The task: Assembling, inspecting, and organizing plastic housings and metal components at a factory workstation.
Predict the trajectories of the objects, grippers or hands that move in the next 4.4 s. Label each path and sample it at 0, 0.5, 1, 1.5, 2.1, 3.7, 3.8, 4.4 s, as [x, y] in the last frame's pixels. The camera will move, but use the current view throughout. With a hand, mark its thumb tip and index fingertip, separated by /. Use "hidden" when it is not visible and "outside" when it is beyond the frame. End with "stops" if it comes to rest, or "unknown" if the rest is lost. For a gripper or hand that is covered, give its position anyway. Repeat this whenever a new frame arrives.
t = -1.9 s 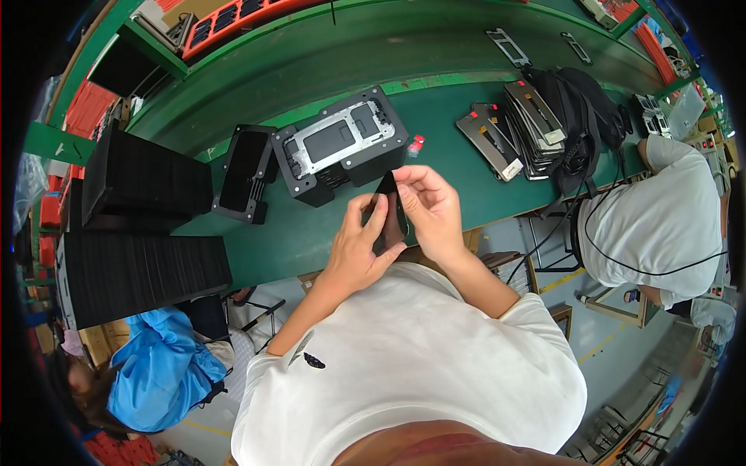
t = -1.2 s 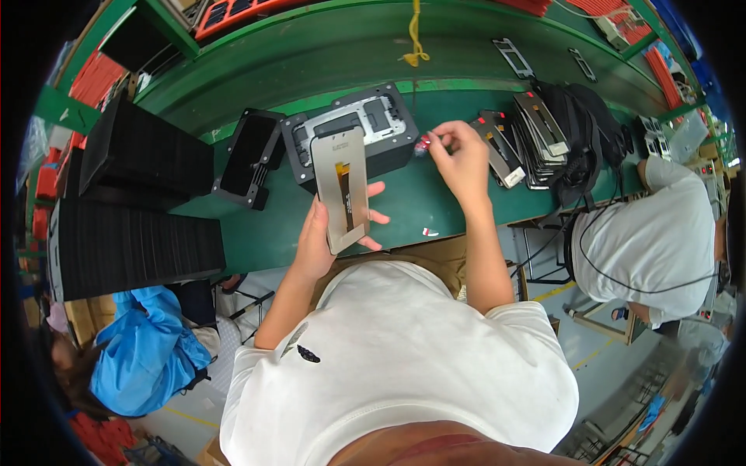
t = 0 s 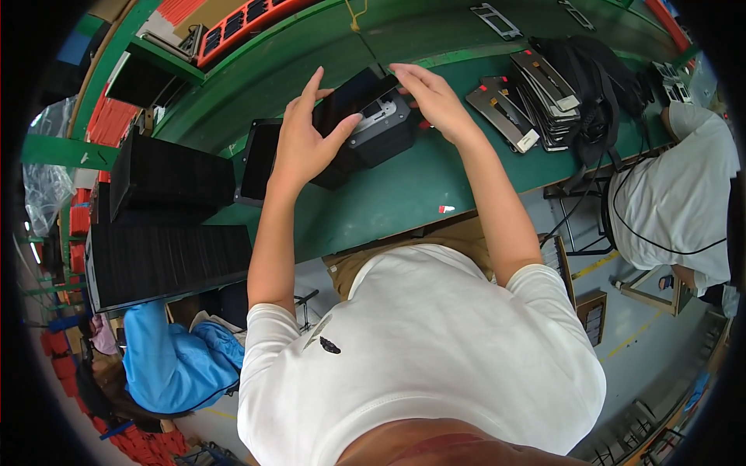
phone screen panel: [353, 98] [351, 109] [344, 112] [339, 118] [316, 110] hidden hidden hidden
silver metal phone frame: [375, 114] hidden hidden hidden [329, 112] hidden hidden hidden
silver metal phone frame: [495, 21] [495, 21] [495, 21] [495, 21] [495, 21] [371, 56] [365, 64] [342, 126]
thin pick tool on yellow cord: [368, 49] [368, 49] [368, 49] [345, 136] [388, 98] [439, 49] stops
left hand: [357, 122]/[320, 68] [352, 140]/[317, 78] [314, 149]/[299, 116] [317, 154]/[314, 124] [301, 153]/[287, 115] [280, 194]/[240, 177] [280, 194]/[239, 177] [341, 165]/[312, 131]
right hand: [400, 75]/[392, 66] [388, 98]/[386, 80] [391, 87]/[389, 71] [345, 135]/[363, 159] [375, 108]/[365, 125] [388, 49]/[400, 52] [380, 56]/[395, 60] [359, 115]/[373, 113]

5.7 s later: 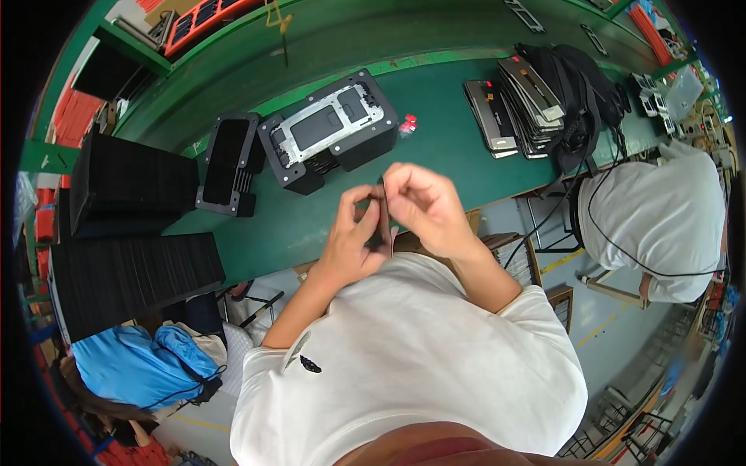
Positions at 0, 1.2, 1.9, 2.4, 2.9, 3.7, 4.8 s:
phone screen panel: [386, 217] [316, 108] [330, 101] [327, 114] [331, 116] [336, 118] [328, 119]
thin pick tool on yellow cord: [284, 49] [284, 49] [284, 49] [284, 49] [332, 14] outside [345, 153]
left hand: [389, 226]/[371, 179] [314, 138]/[295, 88] [332, 126]/[310, 66] [327, 145]/[305, 81] [295, 155]/[285, 119] [304, 164]/[297, 126] [305, 174]/[294, 119]
right hand: [394, 190]/[386, 184] [411, 106]/[399, 105] [379, 81]/[375, 71] [373, 104]/[369, 85] outside outside [332, 154]/[367, 183]

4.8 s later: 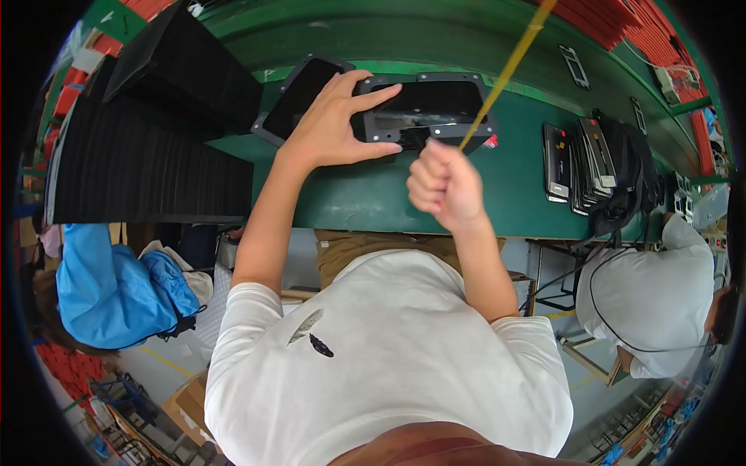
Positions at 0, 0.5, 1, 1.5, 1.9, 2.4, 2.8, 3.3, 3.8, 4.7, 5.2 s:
phone screen panel: [557, 161] [557, 161] [557, 161] [557, 161] [557, 161] [557, 161] [557, 161] [554, 150] [445, 191] [430, 155] [459, 136]
silver metal phone frame: [574, 66] [574, 66] [574, 66] [555, 55] [506, 64] [417, 107] [424, 112] [440, 112] stops
thin pick tool on yellow cord: [429, 142] [491, 139] [432, 33] stops
left hand: [387, 145]/[401, 89] [306, 132]/[277, 95] [305, 146]/[273, 104] [301, 152]/[272, 111] [302, 147]/[274, 107] [366, 166]/[324, 95] [411, 160]/[395, 105] [385, 207]/[402, 176] [445, 224]/[437, 158] [380, 151]/[432, 152] [427, 161]/[438, 122]
right hand: [431, 138]/[451, 179] [514, 124]/[519, 164] [547, 57]/[537, 52] [555, 62]/[560, 57] [518, 62]/[524, 65] [447, 102]/[458, 98] [461, 104]/[471, 104] [547, 174]/[553, 162] [456, 171]/[452, 155] [439, 192]/[436, 175] [449, 167]/[438, 165]

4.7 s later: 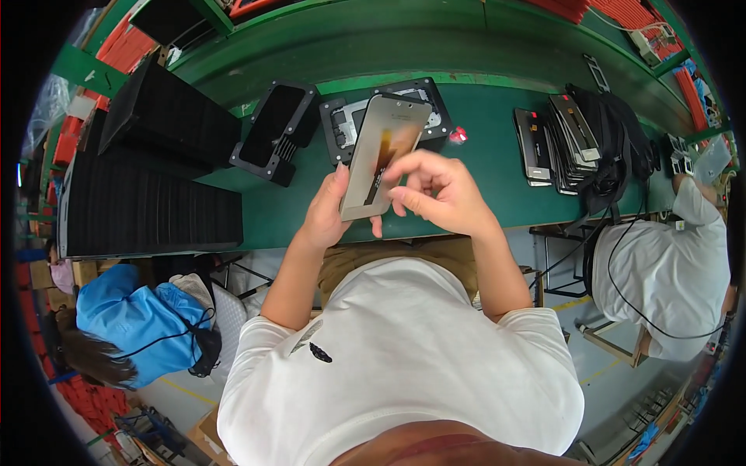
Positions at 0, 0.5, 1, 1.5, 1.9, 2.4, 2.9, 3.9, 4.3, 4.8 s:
phone screen panel: [382, 157] [403, 135] [402, 99] [394, 109] [383, 112] [340, 131] [378, 120] hidden hidden hidden
thin pick tool on yellow cord: [372, 43] [372, 43] [372, 43] [372, 43] [372, 43] [336, 91] [378, 166] [422, 26] [449, 42] [477, 62]
left hand: [333, 162]/[388, 155] [372, 163]/[384, 125] [393, 121]/[383, 68] [384, 136]/[376, 73] [362, 123]/[349, 79] [348, 146]/[351, 111] [358, 157]/[360, 112] [288, 165]/[236, 139] [330, 264]/[324, 270] [167, 309]/[176, 302]
right hand: [394, 191]/[389, 175] [402, 165]/[394, 166] [452, 89]/[441, 85] [429, 105]/[431, 92] [432, 105]/[432, 93] [323, 101]/[347, 125] [378, 167]/[398, 187] [433, 66]/[428, 58] [443, 68]/[426, 68] [467, 47]/[466, 43]

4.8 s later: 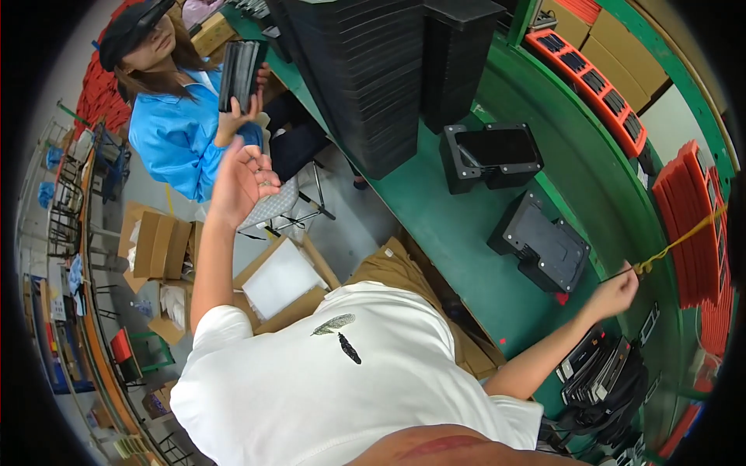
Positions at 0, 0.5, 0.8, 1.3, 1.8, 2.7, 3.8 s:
thin pick tool on yellow cord: [618, 274] [577, 173] stops
stack of phone screen panels: [241, 76] [282, 130] [290, 124] [303, 140] [524, 324] [546, 368] [599, 378]
left hand: [261, 156]/[273, 158] [261, 121]/[254, 110] [274, 116]/[277, 72] [276, 172]/[319, 101] [483, 324]/[536, 230] [537, 323]/[530, 315] [605, 353]/[595, 357]
right hand: [628, 266]/[629, 262] [276, 147]/[310, 120] [267, 141]/[328, 121] [272, 160]/[329, 135] [528, 295]/[517, 245] [533, 369]/[534, 335] [583, 411]/[577, 391]

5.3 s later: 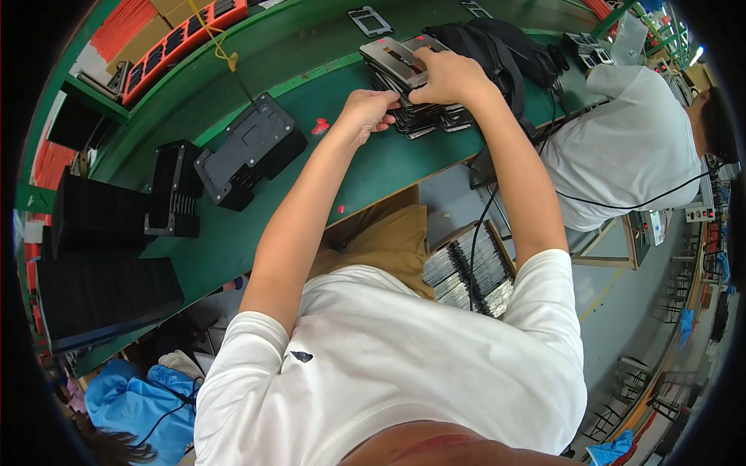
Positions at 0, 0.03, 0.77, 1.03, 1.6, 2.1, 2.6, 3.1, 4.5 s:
phone screen panel: hidden hidden [387, 98] [374, 92] [347, 79] hidden hidden hidden hidden
stack of phone screen panels: hidden hidden [143, 368] [143, 368] [143, 368] [143, 368] [143, 368] [149, 357] [370, 126]
left hand: [396, 93]/[397, 102] [396, 94]/[396, 103] [374, 92]/[374, 104] [367, 93]/[367, 101] [326, 79]/[328, 78] [357, 39]/[375, 48] [292, 244]/[298, 219] [228, 402]/[227, 388] [363, 123]/[349, 114]
right hand: [418, 97]/[425, 68] [416, 97]/[424, 67] [415, 97]/[418, 67] [414, 98]/[417, 67] [416, 99]/[415, 66] [425, 113]/[419, 71] [237, 294]/[216, 280] [148, 365]/[133, 328] [385, 131]/[386, 128]

